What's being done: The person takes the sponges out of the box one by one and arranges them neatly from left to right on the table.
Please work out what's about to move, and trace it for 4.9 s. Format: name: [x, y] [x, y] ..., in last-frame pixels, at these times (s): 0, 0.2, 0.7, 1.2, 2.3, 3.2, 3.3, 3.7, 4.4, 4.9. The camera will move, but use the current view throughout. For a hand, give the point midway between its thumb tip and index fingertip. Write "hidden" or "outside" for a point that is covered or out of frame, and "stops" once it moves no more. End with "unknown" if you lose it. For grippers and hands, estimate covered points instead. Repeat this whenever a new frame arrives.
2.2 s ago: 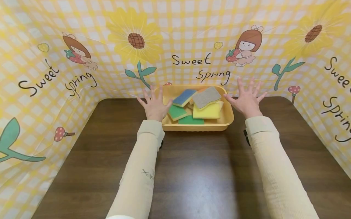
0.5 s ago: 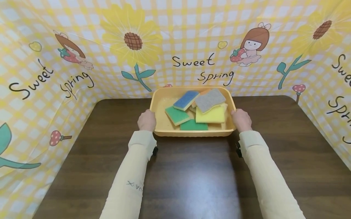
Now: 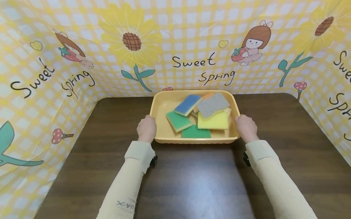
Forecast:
yellow plastic tray: [195, 117] [196, 120] [196, 130] [194, 136] [195, 142] stops
gray-topped wavy sponge: [213, 105] [214, 108] [215, 118] [215, 124] [217, 131] [213, 130] [213, 131] [215, 132] [234, 104] [246, 106]
yellow sponge: [213, 121] [214, 124] [216, 134] [215, 141] [216, 149] stops
orange-topped sponge: [207, 97] [208, 99] [210, 108] [209, 114] [207, 125] stops
left hand: [146, 119] [146, 123] [144, 133] [141, 140] [140, 145] stops
right hand: [231, 120] [233, 123] [236, 133] [237, 140] [239, 147] [213, 121] [213, 121] [215, 125] [240, 108] [243, 110]

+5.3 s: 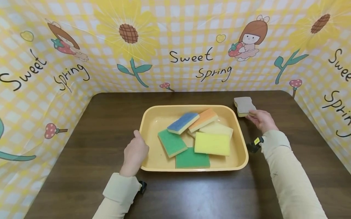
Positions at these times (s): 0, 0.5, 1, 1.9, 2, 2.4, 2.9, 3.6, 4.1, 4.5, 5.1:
gray-topped wavy sponge: [245, 106] [240, 103] [237, 103] stops
right hand: [241, 111] [238, 110] [236, 109] [236, 109] [238, 109] [243, 101] [220, 125] [216, 140] [216, 141] [217, 142] [217, 144]

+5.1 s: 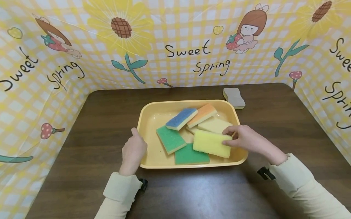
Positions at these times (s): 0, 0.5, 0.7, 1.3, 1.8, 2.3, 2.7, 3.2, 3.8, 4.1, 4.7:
yellow sponge: [212, 144] [210, 136] [211, 130] [233, 94] [251, 86] [257, 90] [255, 95] [253, 96] [251, 97] stops
right hand: [216, 140] [216, 135] [216, 129] [237, 98] [250, 91] [253, 97] [252, 102] [250, 103] stops

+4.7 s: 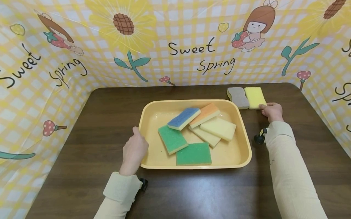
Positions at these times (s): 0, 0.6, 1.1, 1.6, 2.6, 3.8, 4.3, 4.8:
right hand: [255, 105] [257, 104] [258, 96] [235, 103] [216, 136] [220, 129] [221, 128] [223, 127]

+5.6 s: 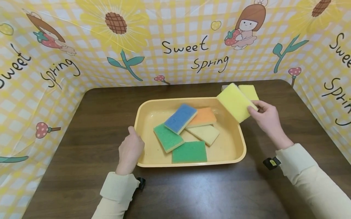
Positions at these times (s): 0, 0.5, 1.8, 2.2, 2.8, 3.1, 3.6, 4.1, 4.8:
yellow sponge: [237, 102] [266, 96] [269, 98] [268, 98] [266, 96] stops
right hand: [241, 105] [268, 101] [269, 106] [267, 106] [265, 104] [264, 103] [266, 103] [263, 91] [217, 103]

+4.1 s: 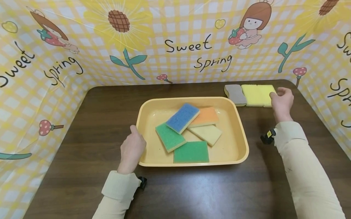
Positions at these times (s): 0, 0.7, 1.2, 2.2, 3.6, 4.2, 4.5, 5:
orange-topped sponge: [204, 117] [204, 117] [204, 116] [205, 117] [215, 115] [239, 111] [259, 114] [251, 122]
right hand: [267, 91] [219, 103] [208, 114] [208, 115] [222, 108] [248, 109] [266, 116] [254, 126]

